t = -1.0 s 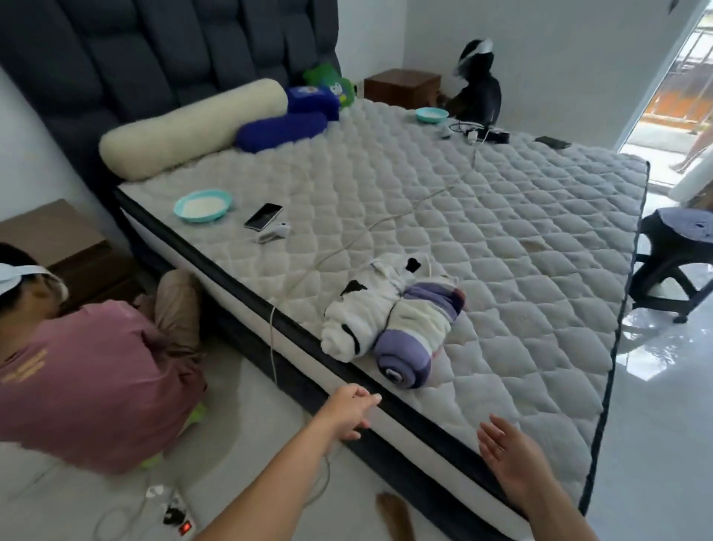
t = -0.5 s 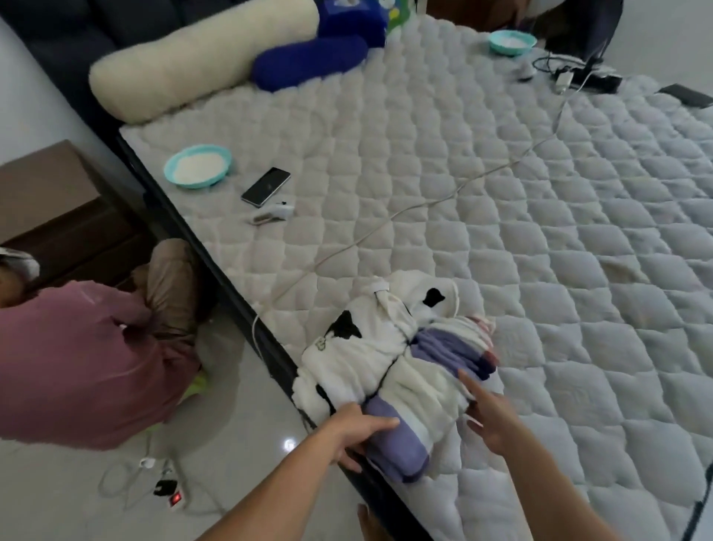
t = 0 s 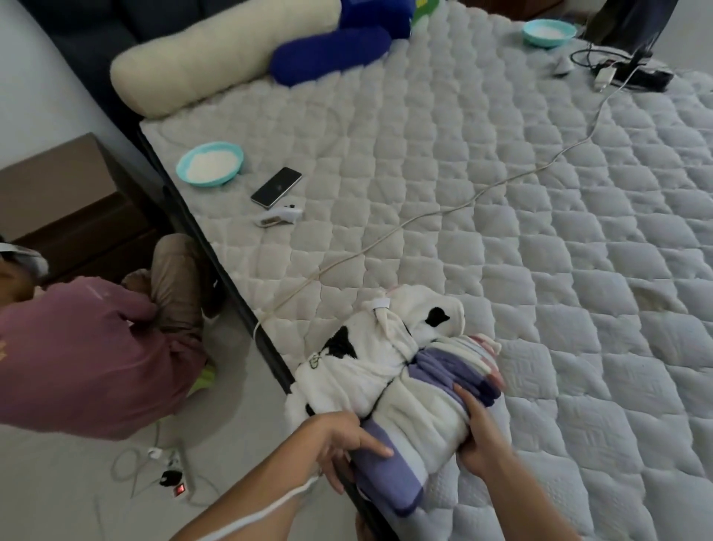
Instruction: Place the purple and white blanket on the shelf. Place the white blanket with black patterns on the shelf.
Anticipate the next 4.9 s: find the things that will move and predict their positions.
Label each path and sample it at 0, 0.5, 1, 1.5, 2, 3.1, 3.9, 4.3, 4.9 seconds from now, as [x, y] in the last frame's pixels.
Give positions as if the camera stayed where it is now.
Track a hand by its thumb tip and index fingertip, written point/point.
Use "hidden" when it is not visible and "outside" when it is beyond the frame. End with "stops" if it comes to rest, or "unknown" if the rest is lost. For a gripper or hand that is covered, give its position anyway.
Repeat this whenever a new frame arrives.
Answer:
purple and white rolled blanket: [426, 422] [430, 400] [227, 429] outside outside outside outside stops
left hand: [392, 454]/[369, 446] [379, 455]/[382, 425] [180, 538]/[195, 472] outside outside outside outside outside outside
right hand: [448, 384]/[442, 389] [455, 366]/[446, 367] [231, 391]/[242, 373] outside unknown

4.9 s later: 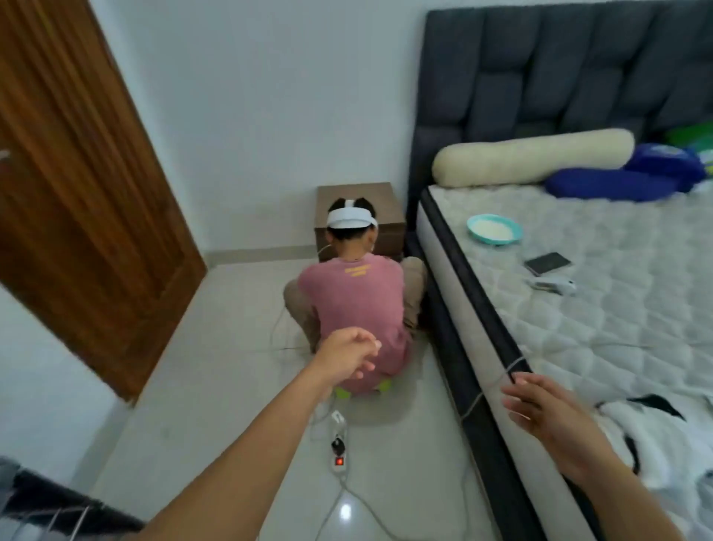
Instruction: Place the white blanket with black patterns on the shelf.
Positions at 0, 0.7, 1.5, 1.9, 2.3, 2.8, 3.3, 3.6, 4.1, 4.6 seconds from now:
white blanket with black patterns: [663, 437] [663, 437] [681, 441] [651, 379] [488, 313] outside outside outside outside outside
left hand: [378, 346]/[378, 346] [630, 420]/[614, 414] [681, 420]/[644, 419] [642, 376]/[610, 366] [488, 363]/[448, 351] outside outside outside outside outside
right hand: [513, 385]/[509, 380] outside [706, 421]/[690, 433] [675, 364]/[654, 370] [510, 303]/[493, 300] outside outside outside outside outside

